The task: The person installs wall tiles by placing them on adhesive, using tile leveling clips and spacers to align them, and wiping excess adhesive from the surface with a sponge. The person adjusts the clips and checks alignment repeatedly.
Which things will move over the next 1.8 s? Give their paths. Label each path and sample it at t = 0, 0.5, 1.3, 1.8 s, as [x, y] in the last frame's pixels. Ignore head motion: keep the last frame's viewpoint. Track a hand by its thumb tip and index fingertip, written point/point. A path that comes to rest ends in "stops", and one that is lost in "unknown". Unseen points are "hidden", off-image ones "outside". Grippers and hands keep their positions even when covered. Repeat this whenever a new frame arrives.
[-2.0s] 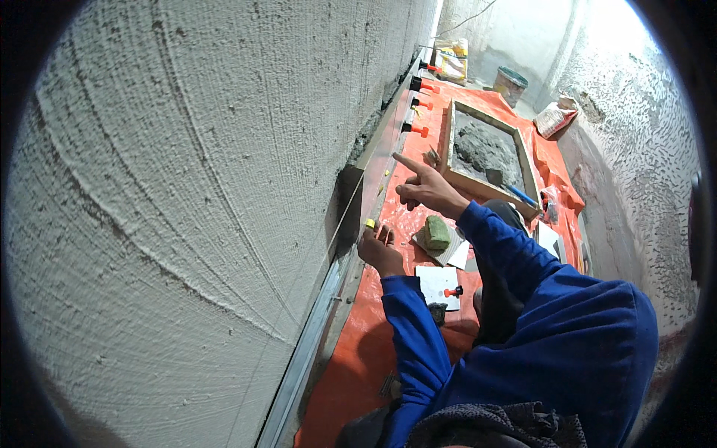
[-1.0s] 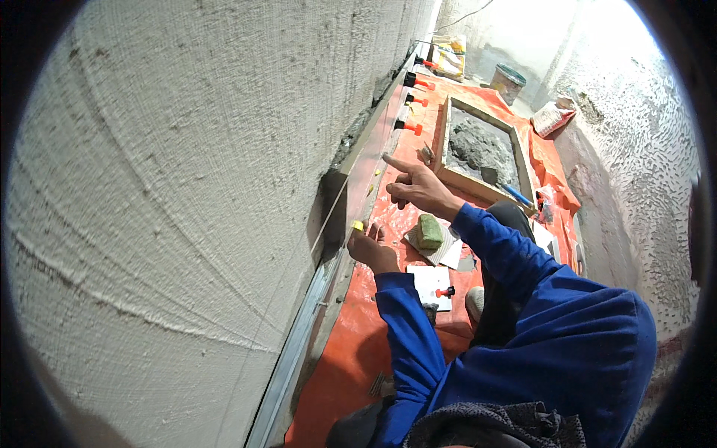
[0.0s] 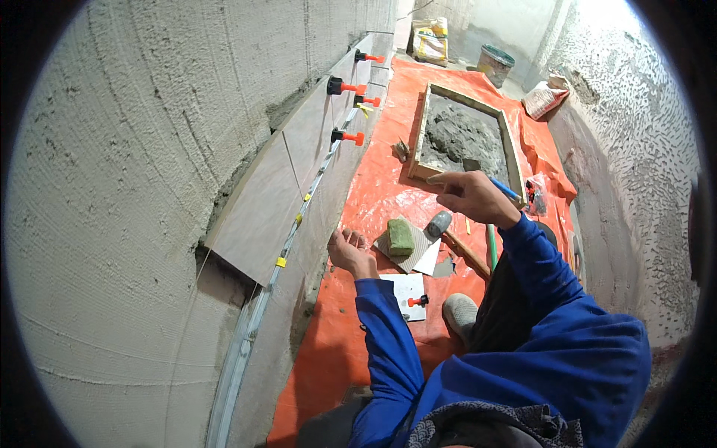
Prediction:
left hand: [332, 233]/[333, 233] [311, 243]/[312, 240] [301, 252]/[304, 253] [384, 197]/[376, 196]
right hand: [442, 201]/[432, 181] [455, 112]/[450, 105] [431, 90]/[427, 86] [427, 191]/[425, 186]

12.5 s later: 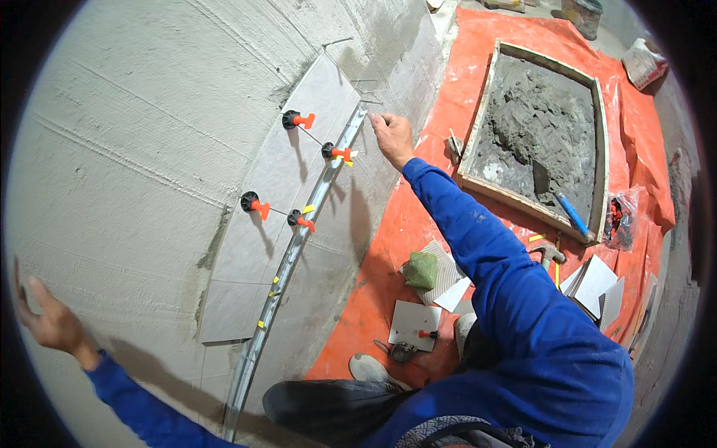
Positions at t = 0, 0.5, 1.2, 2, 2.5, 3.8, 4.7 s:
right hand: [371, 113]/[378, 131] [387, 100]/[388, 107] [397, 76]/[400, 75] [359, 115]/[363, 118] stops

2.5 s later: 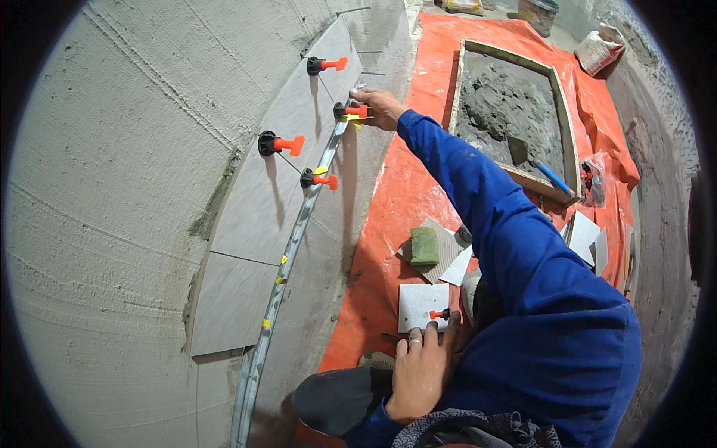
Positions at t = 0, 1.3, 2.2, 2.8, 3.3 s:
left hand: [443, 350]/[454, 312] [429, 356]/[431, 326] [426, 359]/[417, 324] [413, 393]/[435, 361] [395, 381]/[411, 351]
right hand: [349, 91]/[349, 95] [348, 94]/[354, 100] [352, 90]/[353, 96] [389, 77]/[396, 90] [377, 39]/[376, 17]

